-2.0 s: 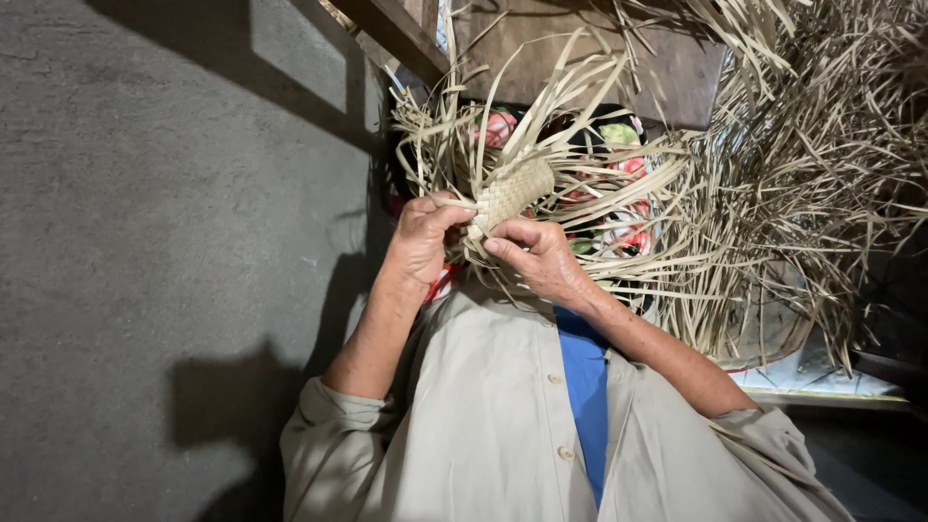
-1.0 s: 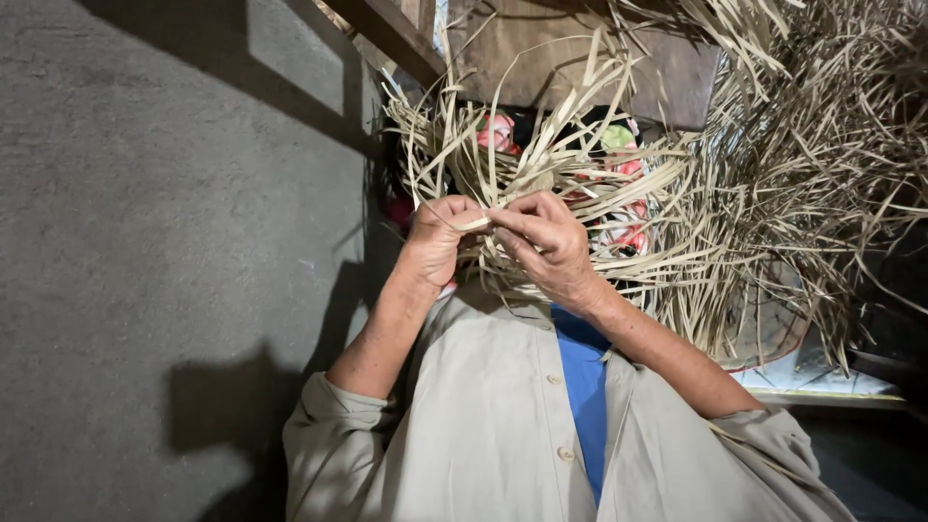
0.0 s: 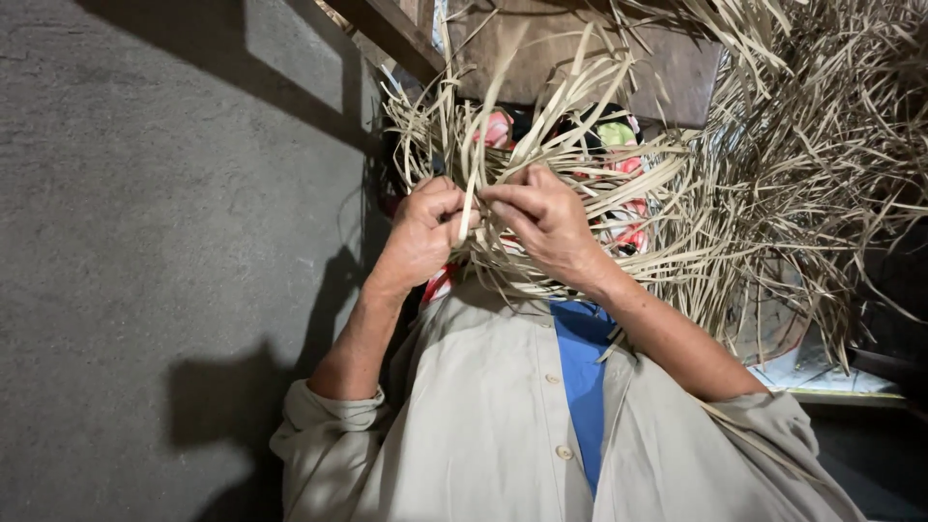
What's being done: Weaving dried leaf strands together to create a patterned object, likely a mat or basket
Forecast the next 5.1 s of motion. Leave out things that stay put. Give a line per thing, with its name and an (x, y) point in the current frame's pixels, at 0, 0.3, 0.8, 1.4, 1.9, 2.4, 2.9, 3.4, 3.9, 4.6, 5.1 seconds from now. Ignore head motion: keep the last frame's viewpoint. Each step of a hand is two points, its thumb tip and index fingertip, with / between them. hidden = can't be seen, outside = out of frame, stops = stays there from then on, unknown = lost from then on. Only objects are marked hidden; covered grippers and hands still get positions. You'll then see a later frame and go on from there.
left hand: (488, 216)/(479, 221) (493, 218)/(486, 225) (488, 221)/(483, 223) (487, 206)/(485, 202) (487, 206)/(481, 211) (484, 209)/(473, 213) (476, 212)/(470, 217) (476, 214)/(464, 218) (478, 215)/(479, 213) (471, 198)/(467, 216) (473, 211)/(470, 212)
right hand: (496, 207)/(484, 191) (479, 203)/(484, 189) (498, 228)/(507, 224) (487, 240)/(497, 242) (484, 243)/(494, 244) (478, 243)/(490, 244) (476, 245)/(487, 244) stops

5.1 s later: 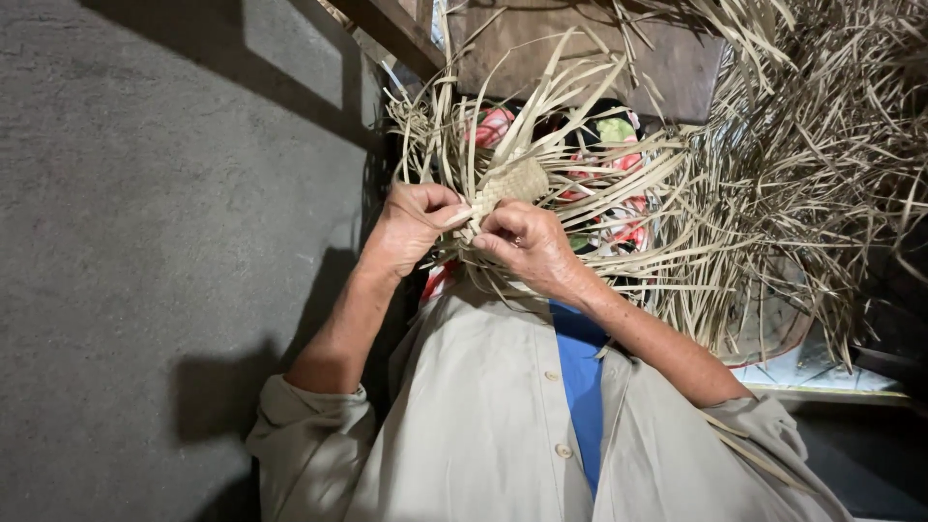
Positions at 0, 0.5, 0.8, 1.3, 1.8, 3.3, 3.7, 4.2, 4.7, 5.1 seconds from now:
partly woven dried leaf piece: (510, 188) (509, 186) (510, 184) (511, 183) (513, 180) (512, 183) (504, 185) (493, 200) (498, 200) (505, 185)
left hand: (471, 207)/(468, 208) (474, 214)/(470, 212) (475, 207)/(466, 204) (481, 201)/(475, 198) (484, 196)/(479, 191) (468, 198)/(473, 198) (479, 208)/(476, 202) stops
right hand: (472, 238)/(483, 235) (480, 226)/(477, 206) (485, 224)/(479, 204) (486, 222)/(481, 198) (488, 222)/(483, 195) (486, 224)/(486, 195) (497, 203)/(481, 184) (471, 187)/(477, 180) (473, 204)/(482, 199) (486, 229)/(492, 228)

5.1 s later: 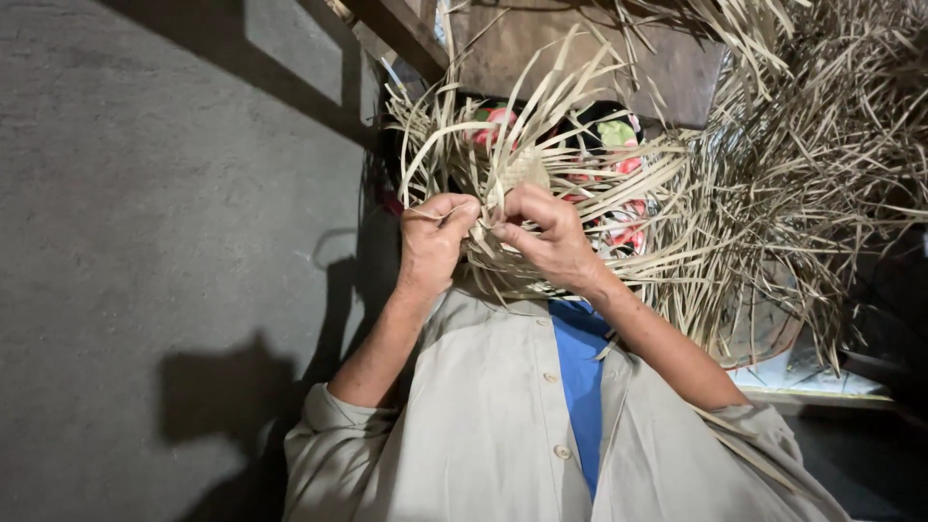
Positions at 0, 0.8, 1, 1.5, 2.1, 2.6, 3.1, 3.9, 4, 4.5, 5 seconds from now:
partly woven dried leaf piece: (510, 183) (513, 182) (518, 189) (516, 193) (515, 191) (516, 193) (519, 192) (537, 169) (540, 167) (537, 169) (537, 175)
left hand: (473, 208)/(479, 205) (473, 198)/(472, 201) (483, 204)/(479, 206) (370, 179)/(368, 179) (479, 216)/(477, 217) (479, 223)/(471, 229) (491, 196)/(483, 198) (508, 202)/(502, 200) (510, 203)/(505, 203) (499, 204)/(500, 186) (495, 201)/(497, 196)
right hand: (490, 227)/(497, 226) (778, 157)/(790, 162) (659, 153)/(749, 126) (500, 231)/(514, 263) (494, 240)/(504, 259) (492, 242)/(511, 261) (486, 257)/(510, 267) (518, 236)/(519, 231) (523, 237)/(534, 208) (526, 209)/(534, 199) (521, 209)/(521, 215)

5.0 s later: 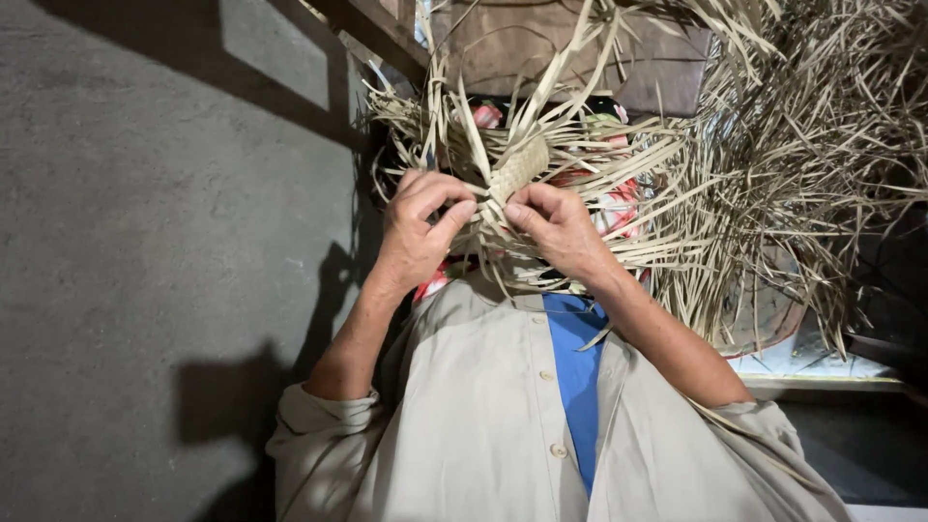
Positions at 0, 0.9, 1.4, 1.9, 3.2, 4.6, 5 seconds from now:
left hand: (475, 202)/(476, 197) (482, 211)/(487, 205) (478, 210)/(485, 208) (485, 187)/(486, 192) (489, 204)/(484, 190) (456, 204)/(454, 205) (480, 207)/(459, 209)
right hand: (503, 209)/(504, 214) (497, 238)/(501, 234) (516, 201)/(492, 181) (502, 222)/(509, 215) (494, 211)/(504, 191) (498, 224)/(506, 236) (494, 227)/(499, 236)

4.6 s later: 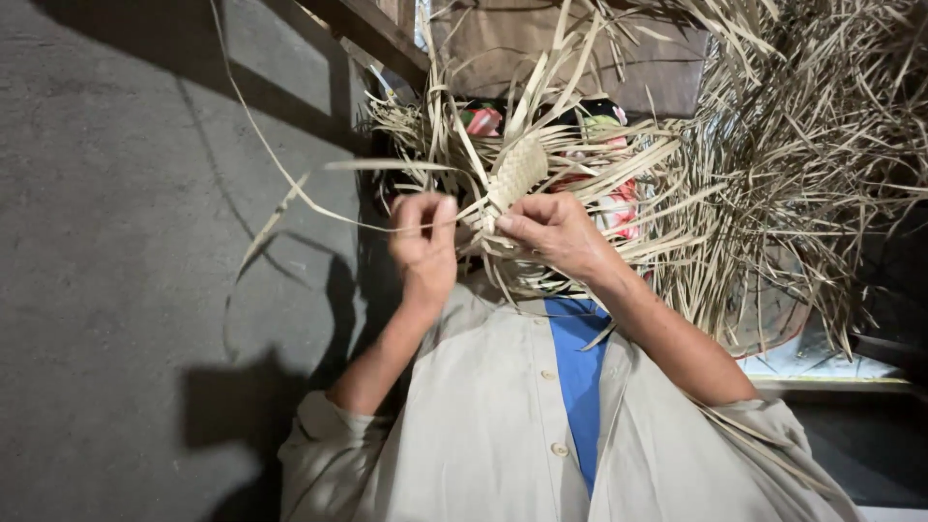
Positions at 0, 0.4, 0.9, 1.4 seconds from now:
left hand: (455, 207)/(453, 209) (479, 211)/(458, 212) (473, 228)/(469, 217) (472, 229)/(472, 227)
right hand: (497, 227)/(505, 239) (493, 230)/(498, 239) (485, 236)/(488, 243) (462, 224)/(462, 210)

